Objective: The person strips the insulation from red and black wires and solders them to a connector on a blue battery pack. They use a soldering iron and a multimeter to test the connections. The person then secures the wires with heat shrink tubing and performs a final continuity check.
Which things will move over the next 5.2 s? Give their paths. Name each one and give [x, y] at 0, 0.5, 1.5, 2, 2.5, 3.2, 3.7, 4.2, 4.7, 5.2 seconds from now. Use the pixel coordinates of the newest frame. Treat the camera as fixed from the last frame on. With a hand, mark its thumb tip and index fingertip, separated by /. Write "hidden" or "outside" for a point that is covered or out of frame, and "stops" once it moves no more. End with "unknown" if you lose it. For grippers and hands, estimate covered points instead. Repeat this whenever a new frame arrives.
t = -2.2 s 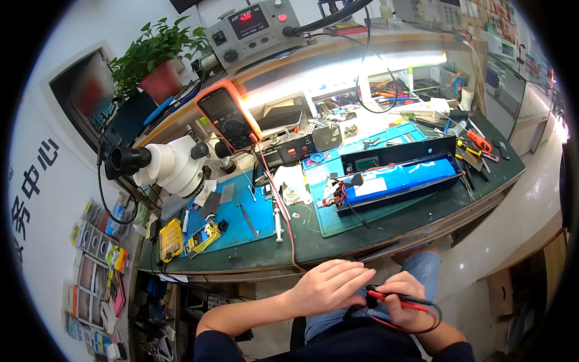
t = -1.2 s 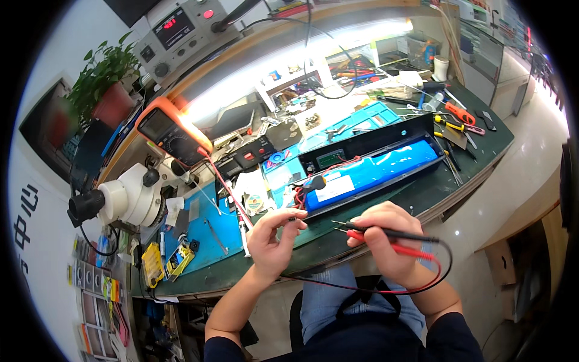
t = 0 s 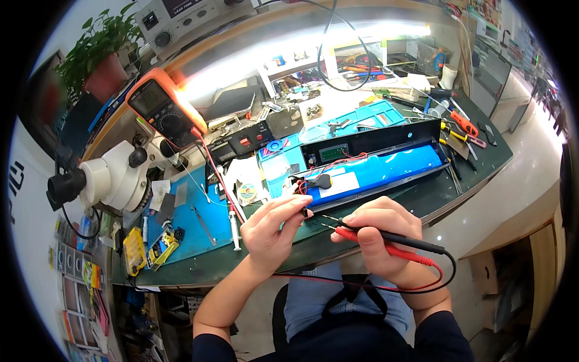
red and black multimeter probes: [387, 243] [376, 240] [370, 239] [369, 235] [370, 235] [369, 236] [371, 236] [370, 237] [369, 234] [368, 232]
left hand: [302, 211]/[303, 199] [310, 218]/[310, 205] [308, 216]/[307, 206] [311, 216]/[312, 206] unknown
right hand: [341, 233]/[344, 220] [327, 233]/[331, 220] [323, 225]/[323, 217] [328, 222]/[327, 215] [330, 223]/[327, 217] [330, 222]/[326, 217] [331, 222]/[327, 216] [322, 223]/[321, 215] [319, 221]/[316, 212] [321, 221]/[323, 215]

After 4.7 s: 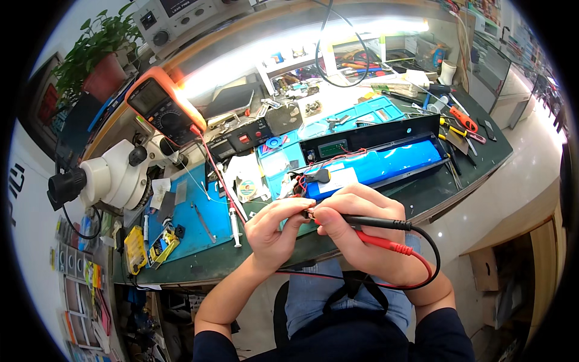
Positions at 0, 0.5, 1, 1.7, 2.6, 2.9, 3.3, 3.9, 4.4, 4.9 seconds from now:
red and black multimeter probes: [366, 229] [365, 228] [368, 228] [351, 295] [250, 304] hidden hidden hidden hidden hidden
black battery lead with connector: [306, 214] [309, 214] [312, 213] [328, 228] stops
left hand: [304, 212]/[304, 202] [309, 215]/[308, 202] [310, 214]/[310, 202] [342, 316]/[357, 310] [256, 311]/[260, 303] [272, 298]/[272, 295] [292, 292]/[278, 280] [297, 301]/[284, 284] [304, 304]/[291, 290] [310, 304]/[301, 288]
right hand: [316, 217]/[314, 207] [319, 216]/[321, 211] [326, 214]/[325, 210] [345, 288]/[353, 284] [326, 177]/[321, 160] [373, 240]/[361, 230] [374, 275]/[377, 262] [418, 234]/[420, 230] [439, 181]/[439, 178] [413, 183]/[409, 173]

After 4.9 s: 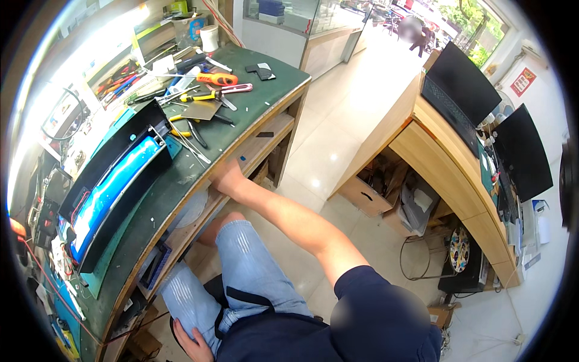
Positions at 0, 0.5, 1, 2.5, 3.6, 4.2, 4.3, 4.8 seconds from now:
roll of dark amber tape: hidden [252, 225] [213, 288] [217, 293] [204, 290] [192, 281] [191, 281] [199, 282]
left hand: [192, 331]/[176, 321] [220, 291]/[214, 275] [193, 291]/[198, 282] [209, 299]/[222, 300] [191, 303]/[199, 296] [187, 294]/[169, 283] [186, 294]/[167, 284] [188, 293]/[175, 283]
right hand: [207, 170]/[200, 162] [262, 239]/[254, 241] [223, 283]/[216, 274] [216, 299]/[210, 290] [210, 290]/[206, 279] [210, 302]/[199, 285] [209, 302]/[197, 286] [212, 303]/[198, 291]

